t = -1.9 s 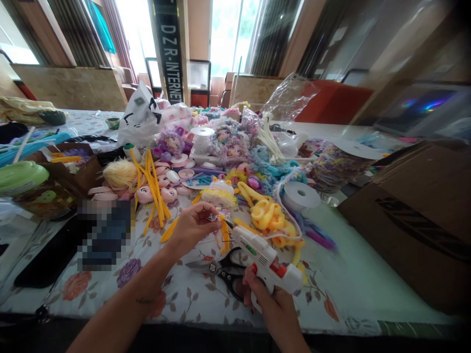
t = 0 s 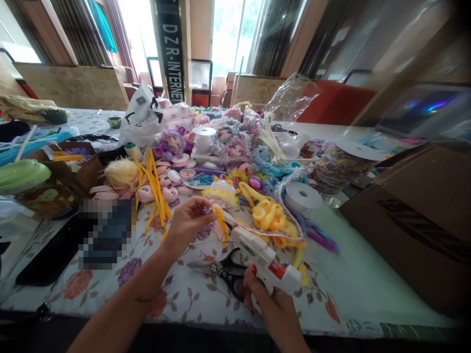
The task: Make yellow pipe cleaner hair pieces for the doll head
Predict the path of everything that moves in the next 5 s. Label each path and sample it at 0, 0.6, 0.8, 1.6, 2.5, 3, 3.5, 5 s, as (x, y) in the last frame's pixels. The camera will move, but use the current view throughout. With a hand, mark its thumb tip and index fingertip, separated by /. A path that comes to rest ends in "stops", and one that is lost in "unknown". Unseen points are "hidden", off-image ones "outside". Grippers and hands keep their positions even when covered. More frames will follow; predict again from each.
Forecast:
white hot glue gun: (264, 260) (289, 269) (377, 276) (364, 234) stops
yellow pipe cleaner hair piece: (221, 222) (217, 216) (216, 215) (226, 249) (219, 256) (218, 252) (219, 248) (225, 246)
pastel lace trim strand: (265, 232) (264, 228) (263, 229) (269, 239) (295, 242) (291, 239) stops
left hand: (218, 216)/(210, 207) (206, 204)/(200, 198) (206, 203)/(199, 195) (222, 230)/(220, 215) (225, 242)/(229, 219) (224, 231)/(225, 226) (224, 225)/(224, 219) (225, 224)/(223, 222)
right hand: (245, 267)/(246, 278) (274, 277)/(266, 272) (340, 273)/(336, 283) (313, 234)/(304, 234) (230, 227)/(225, 221) (226, 224)/(229, 228) (225, 221)/(231, 226) (222, 221)/(230, 227)

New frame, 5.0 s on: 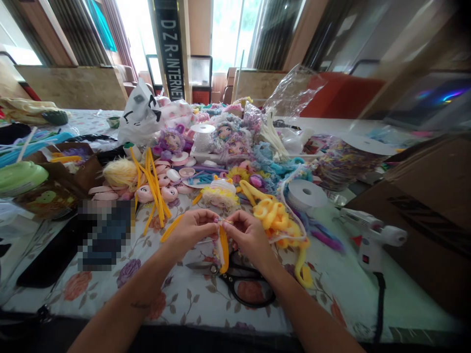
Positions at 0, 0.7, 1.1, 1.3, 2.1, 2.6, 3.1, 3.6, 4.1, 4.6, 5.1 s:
yellow pipe cleaner hair piece: (224, 247) (224, 247) (224, 246) (224, 245) (225, 245) (225, 245) (224, 243) (225, 241) (224, 240) (222, 242) (220, 228)
left hand: (224, 224)/(222, 222) (222, 221)/(221, 223) (221, 221)/(220, 223) (220, 219)/(220, 222) (221, 219)/(221, 223) (221, 218)/(219, 216) (221, 217)/(218, 216) (221, 214)/(221, 212) (224, 221)/(225, 220) (223, 218)/(223, 223) (213, 209)/(214, 212)

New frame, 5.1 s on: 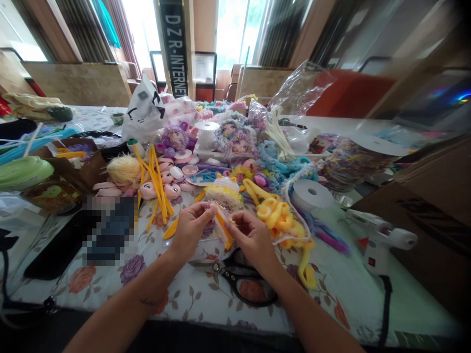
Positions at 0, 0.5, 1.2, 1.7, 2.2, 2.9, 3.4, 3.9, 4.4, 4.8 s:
yellow pipe cleaner hair piece: (224, 227) (223, 220) (222, 217) (228, 214) (233, 214) (228, 217) (225, 217) stops
pastel lace trim strand: (296, 238) (296, 239) (296, 239) (304, 243) (307, 242) (302, 240) (300, 239) stops
left hand: (217, 207)/(218, 210) (216, 206)/(215, 207) (217, 206)/(216, 207) (223, 206)/(222, 207) (240, 214)/(238, 216) (227, 215)/(227, 217) (229, 219)/(229, 222) stops
right hand: (224, 223)/(229, 225) (227, 218)/(231, 226) (225, 218)/(237, 225) (231, 218)/(236, 224) (234, 216)/(240, 222) (231, 219)/(236, 225) (229, 219)/(232, 225) stops

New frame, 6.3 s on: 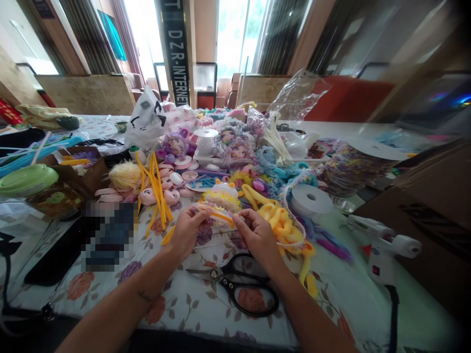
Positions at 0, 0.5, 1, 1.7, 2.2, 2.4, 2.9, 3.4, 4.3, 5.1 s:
white hot glue gun: (383, 242) (383, 242) (383, 242) (383, 242) (383, 242) (383, 242) (383, 242) (383, 242) (383, 242) (414, 256)
yellow pipe cleaner hair piece: (220, 217) (218, 214) (220, 217) (219, 217) (217, 220) (216, 220) (218, 219) (227, 222) (231, 204) (237, 213)
pastel lace trim strand: (291, 245) (292, 245) (292, 247) (291, 247) (292, 249) (292, 248) (292, 247) (294, 249) (251, 241) (264, 249)
left hand: (212, 208)/(211, 208) (214, 209)/(212, 209) (223, 218)/(223, 217) (221, 216)/(221, 214) (226, 225)/(227, 223) (225, 225)/(227, 225) (226, 223)/(229, 221) (224, 221)/(221, 230) (222, 217)/(223, 217) (222, 219)/(225, 224)
right hand: (234, 215)/(238, 222) (232, 218)/(238, 223) (229, 220)/(230, 224) (231, 218)/(238, 224) (229, 222)/(231, 221) (227, 224)/(229, 222) (231, 221)/(233, 226) (238, 216)/(237, 217) (251, 233)/(247, 222) (361, 248)/(373, 266)

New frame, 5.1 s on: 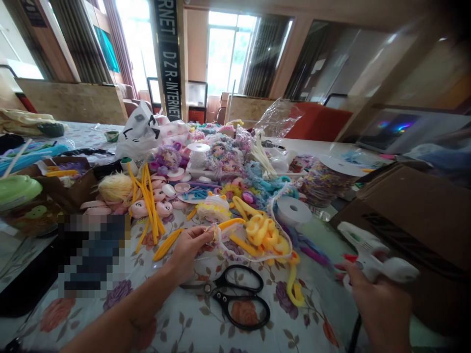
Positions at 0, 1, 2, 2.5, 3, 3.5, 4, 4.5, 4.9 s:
white hot glue gun: (374, 257) (261, 265) (266, 265) (273, 265) (278, 266) (282, 266) (285, 266) (291, 277) (370, 251)
right hand: (335, 253)/(346, 268) (245, 274)/(244, 282) (247, 274)/(244, 281) (252, 272)/(249, 282) (258, 271)/(253, 281) (259, 270)/(257, 292) (263, 271)/(259, 279) (284, 279)/(284, 277) (352, 257)/(355, 270)

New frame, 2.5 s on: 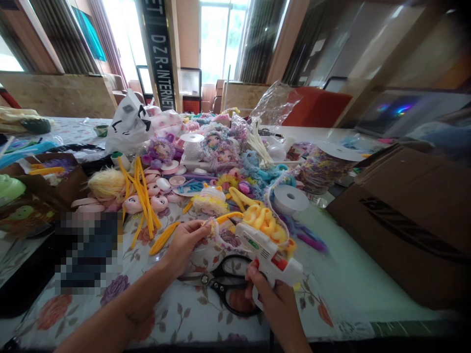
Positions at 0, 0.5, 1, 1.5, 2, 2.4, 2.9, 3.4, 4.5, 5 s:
white hot glue gun: (269, 255) (275, 255) (279, 255) (282, 255) (288, 265) (368, 236) (355, 232) (351, 234) stops
yellow pipe cleaner hair piece: (227, 217) (227, 217) (227, 216) (228, 216) (223, 212) (227, 217) (232, 225) (212, 208) (219, 215) (221, 228)
pastel lace trim strand: (242, 251) (244, 251) (245, 251) (246, 251) (242, 246) (249, 251) (257, 258) (282, 250) stops
left hand: (213, 225)/(214, 229) (213, 225)/(215, 229) (212, 224)/(214, 230) (212, 225)/(214, 229) (210, 221)/(209, 225) (213, 227)/(212, 228) (218, 232)/(219, 236) (212, 224)/(208, 221) (218, 231)/(215, 222) (220, 240)/(220, 231)
right hand: (249, 262)/(246, 272) (255, 261)/(251, 271) (256, 260)/(255, 281) (260, 261)/(256, 268) (281, 268)/(281, 265) (349, 242)/(351, 255) (342, 246)/(356, 259) (218, 233)/(227, 225) (222, 234)/(217, 231) (226, 229)/(225, 228)

